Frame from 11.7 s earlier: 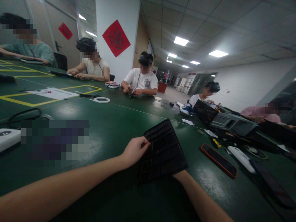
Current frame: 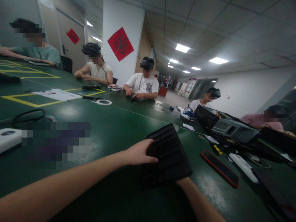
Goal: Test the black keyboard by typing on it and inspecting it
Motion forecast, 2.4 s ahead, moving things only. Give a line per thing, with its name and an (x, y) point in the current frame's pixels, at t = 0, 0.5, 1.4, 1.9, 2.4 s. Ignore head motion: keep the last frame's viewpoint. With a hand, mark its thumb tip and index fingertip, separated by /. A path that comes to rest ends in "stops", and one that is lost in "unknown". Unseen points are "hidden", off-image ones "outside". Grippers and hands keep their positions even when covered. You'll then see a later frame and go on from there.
black keyboard with grid pattern: (166, 156) (143, 129) (147, 136) (162, 150) (161, 149)
left hand: (156, 162)/(156, 144) (139, 134)/(134, 130) (140, 136)/(136, 133) (153, 149)/(151, 145) (155, 151)/(154, 147)
right hand: (167, 158)/(161, 152) (168, 154)/(169, 145) (165, 155)/(165, 146) (162, 158)/(162, 151) unknown

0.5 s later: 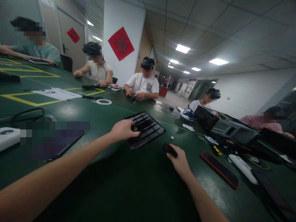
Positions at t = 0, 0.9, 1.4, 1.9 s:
black keyboard with grid pattern: (143, 129) (147, 136) (162, 150) (161, 149)
left hand: (140, 134)/(134, 129) (140, 136)/(136, 133) (153, 149)/(151, 145) (155, 151)/(154, 147)
right hand: (168, 154)/(169, 145) (165, 156)/(165, 147) (162, 158)/(162, 151) unknown

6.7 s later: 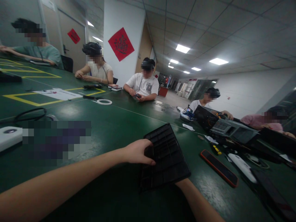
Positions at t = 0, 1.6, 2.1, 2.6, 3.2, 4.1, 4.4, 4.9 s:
left hand: (154, 165)/(154, 150) (156, 160)/(155, 146) (146, 137)/(145, 140) (150, 141)/(150, 141) (151, 146)/(150, 149) (151, 150)/(151, 152) (151, 149)/(151, 150) (154, 153)/(153, 146)

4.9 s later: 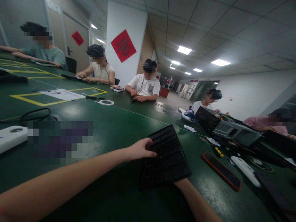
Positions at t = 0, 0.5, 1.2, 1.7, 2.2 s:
black keyboard with grid pattern: (166, 158) (155, 136) (155, 138) (167, 156) (165, 158)
left hand: (156, 154)/(154, 147) (146, 138)/(141, 135) (147, 138)/(144, 136) (156, 158)/(154, 149) (149, 144)/(151, 142)
right hand: (165, 157)/(159, 154) (168, 154)/(169, 146) (165, 156)/(165, 147) unknown

